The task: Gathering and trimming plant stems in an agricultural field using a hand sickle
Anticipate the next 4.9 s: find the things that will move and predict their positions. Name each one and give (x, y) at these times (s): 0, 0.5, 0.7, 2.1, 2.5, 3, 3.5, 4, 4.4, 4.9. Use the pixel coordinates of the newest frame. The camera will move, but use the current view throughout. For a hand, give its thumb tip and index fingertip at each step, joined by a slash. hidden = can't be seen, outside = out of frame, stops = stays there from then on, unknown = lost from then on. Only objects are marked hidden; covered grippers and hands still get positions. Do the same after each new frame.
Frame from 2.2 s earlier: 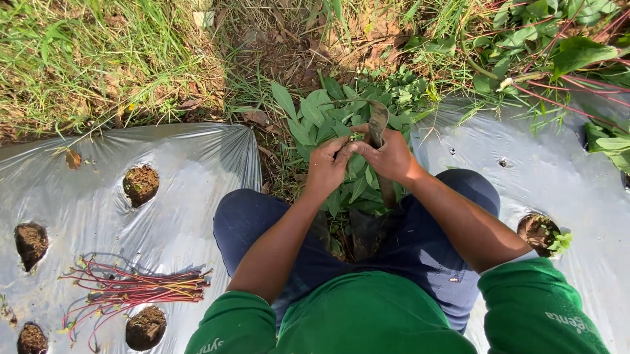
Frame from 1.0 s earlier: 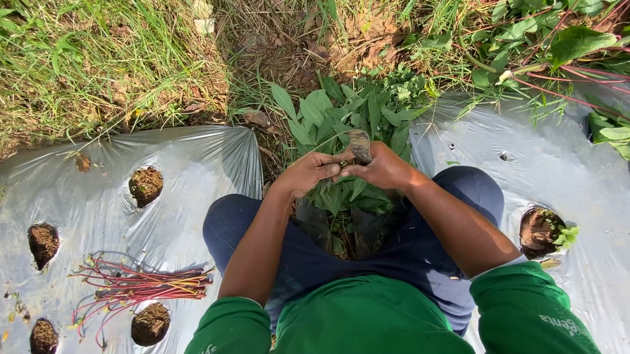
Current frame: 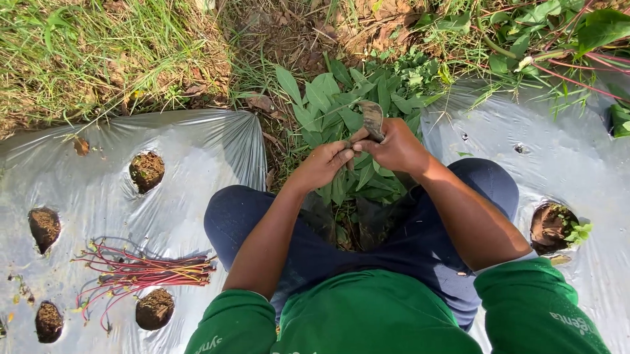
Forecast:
curved hand sickle: (372, 118) (385, 123) (374, 136) (380, 106) (394, 109) (393, 109) (378, 118) (382, 114) (390, 118) (373, 135)
bunch of green leaves with stems: (349, 157) (332, 141) (335, 143) (330, 137) (340, 140) (342, 142) (351, 151) (354, 153) (344, 144) (335, 156)
left hand: (351, 152)/(354, 155) (331, 130)/(339, 132) (327, 132)/(340, 138) (327, 133)/(336, 140) (341, 131)/(346, 134) (344, 132)/(340, 124) (353, 144)/(352, 132) (356, 147)/(356, 137) (347, 137)/(347, 130) (329, 127)/(339, 131)
right hand: (352, 145)/(351, 139) (375, 127)/(385, 137) (367, 138)/(382, 146) (371, 116)/(384, 122) (363, 129)/(364, 116) (368, 130)/(371, 107) (352, 139)/(355, 128) (358, 134)/(360, 128) (370, 122)/(364, 121) (366, 139)/(382, 146)

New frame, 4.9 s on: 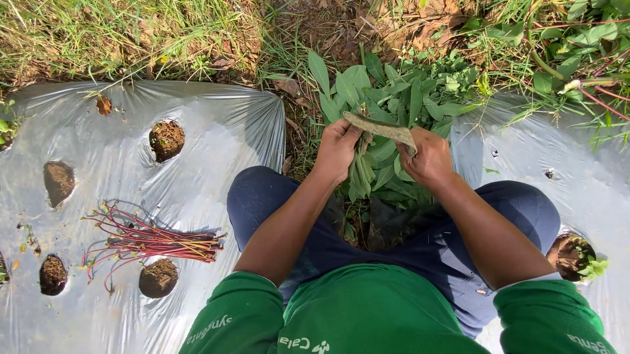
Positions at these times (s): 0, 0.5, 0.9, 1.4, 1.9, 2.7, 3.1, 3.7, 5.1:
curved hand sickle: (404, 137) (404, 142) (401, 139) (435, 113) (406, 132) (432, 116) (423, 118) (429, 115) (396, 136)
bunch of green leaves with stems: (361, 152) (362, 153) (364, 153) (371, 139) (364, 133) (371, 135) (382, 147) (389, 143) (364, 142)
left hand: (361, 122)/(370, 127) (362, 126)/(370, 127) (360, 126)/(369, 126) (375, 130)/(376, 124) (362, 122)/(361, 119) (375, 129)/(371, 120) (385, 142)/(385, 133) (389, 140)/(390, 133) (354, 131)/(356, 119)
right hand: (395, 139)/(410, 149) (401, 141)/(407, 143) (402, 143)/(404, 141) (404, 118)/(402, 124) (397, 137)/(404, 146) (400, 122)/(402, 124) (390, 132)/(395, 127) (396, 128)/(401, 123) (387, 137)/(402, 144)

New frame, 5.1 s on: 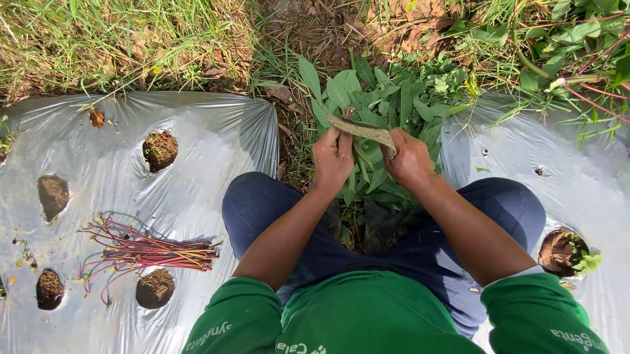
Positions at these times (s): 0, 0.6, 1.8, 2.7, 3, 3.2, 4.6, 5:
curved hand sickle: (386, 139) (402, 107) (396, 146) (412, 126) (414, 120) (416, 119) (414, 128) (392, 134)
bunch of green leaves with stems: (355, 146) (360, 146) (350, 168) (376, 154) (379, 155) (378, 155) (360, 146) (350, 146)
left hand: (345, 135)/(346, 124) (356, 135)/(355, 124) (346, 136)/(364, 147) (375, 141)/(376, 141) (380, 145)/(379, 138) (380, 148)/(377, 140) (354, 128)/(367, 134) (342, 121)/(359, 122)
right hand: (377, 140)/(391, 147) (393, 119)/(404, 127) (385, 138)/(392, 155) (381, 135)/(385, 126) (385, 131)/(387, 130) (392, 127)/(391, 129) (396, 130)/(397, 134) (382, 137)/(392, 149)

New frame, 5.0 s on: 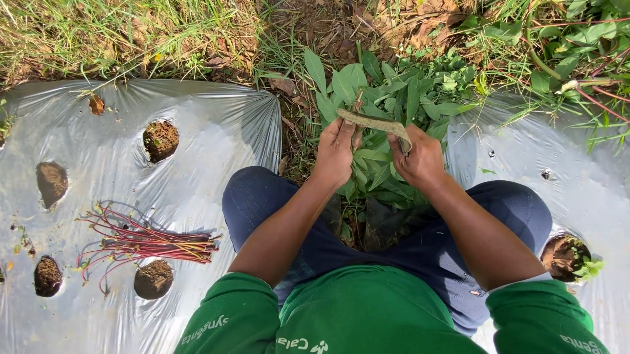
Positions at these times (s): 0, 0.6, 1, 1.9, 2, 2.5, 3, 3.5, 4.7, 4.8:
curved hand sickle: (400, 132) (397, 138) (408, 110) (411, 157) (412, 160) (441, 118) (427, 121) (433, 118) (417, 131) (408, 132)
bunch of green leaves with stems: (356, 144) (360, 149) (374, 152) (370, 183) (372, 185) (378, 162) (381, 161) (379, 164) (346, 154) (334, 143)
left hand: (350, 117)/(367, 119) (353, 123)/(364, 116) (373, 130)/(387, 132) (375, 151)/(369, 165) (379, 160)/(370, 170) (382, 135)/(394, 151) (379, 136)/(389, 151) (375, 139)/(386, 144) (373, 131)/(370, 139) (374, 136)/(372, 140)
right hand: (389, 135)/(399, 147) (385, 139)/(398, 148) (397, 122)/(408, 136) (395, 148)/(397, 162) (394, 151)/(404, 164) (418, 120)/(397, 127) (394, 133)/(391, 131) (399, 130)/(394, 130) (395, 130)/(394, 139) (382, 140)/(380, 153)

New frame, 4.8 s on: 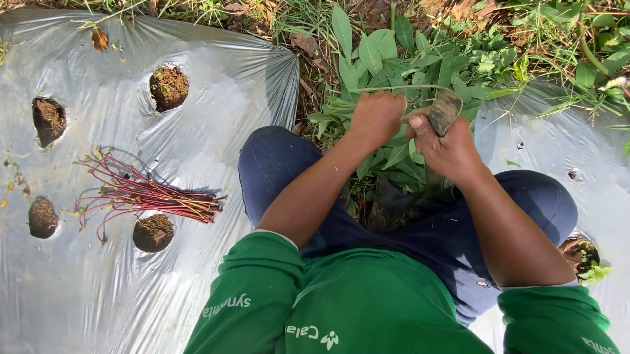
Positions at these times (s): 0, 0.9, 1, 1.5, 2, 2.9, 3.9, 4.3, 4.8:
curved hand sickle: (444, 108) (500, 83) (478, 91) (435, 104) (431, 106) (464, 92) (437, 88) (457, 81) (465, 76)
bunch of green leaves with stems: (352, 113) (396, 90) (395, 86) (389, 106) (391, 111) (396, 99) (378, 82) (402, 100) (408, 105)
left hand: (396, 111)/(393, 115) (398, 73)/(397, 72) (393, 68)/(394, 63) (390, 67)/(402, 75) (394, 79)/(397, 91) (400, 84)/(397, 80) (381, 69)/(378, 66) (403, 103)/(407, 87) (414, 111)/(412, 85)
right hand: (414, 113)/(407, 128) (473, 76)/(453, 78) (455, 89)/(444, 89) (421, 104)/(418, 103) (417, 105)/(423, 110) (442, 90)/(427, 96) (420, 95)/(419, 108) (415, 97)/(419, 92) (425, 101)/(429, 102)

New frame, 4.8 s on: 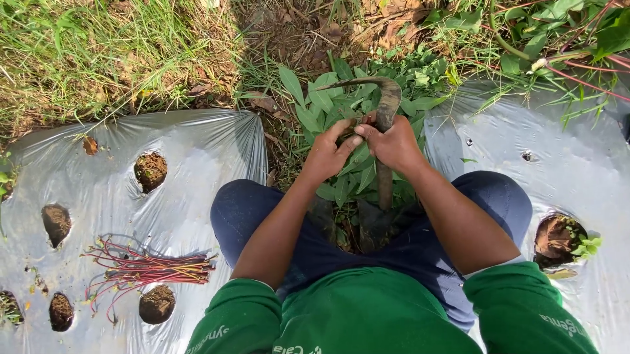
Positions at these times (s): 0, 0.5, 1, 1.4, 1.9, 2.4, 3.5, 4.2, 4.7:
curved hand sickle: (389, 100) (388, 104) (383, 122) (366, 131) (361, 132) (382, 106) (392, 102) (363, 128) (362, 129)
bunch of green leaves with stems: (351, 136) (355, 148) (333, 137) (323, 132) (322, 136) (333, 138) (353, 146) (324, 139) (323, 142)
left hand: (358, 139)/(351, 118) (355, 139)/(364, 132) (329, 124)/(337, 126) (315, 120)/(326, 116) (315, 121)/(327, 126) (327, 124)/(338, 125) (342, 138)/(350, 131) (317, 116)/(327, 121) (316, 118)/(325, 125)
right hand: (362, 130)/(368, 129) (360, 129)/(366, 125) (365, 125)/(365, 126) (354, 135)/(359, 139) (348, 133)/(353, 135) (365, 113)/(368, 125) (364, 122)/(366, 121) (350, 133)/(360, 141) (348, 132)/(361, 139)

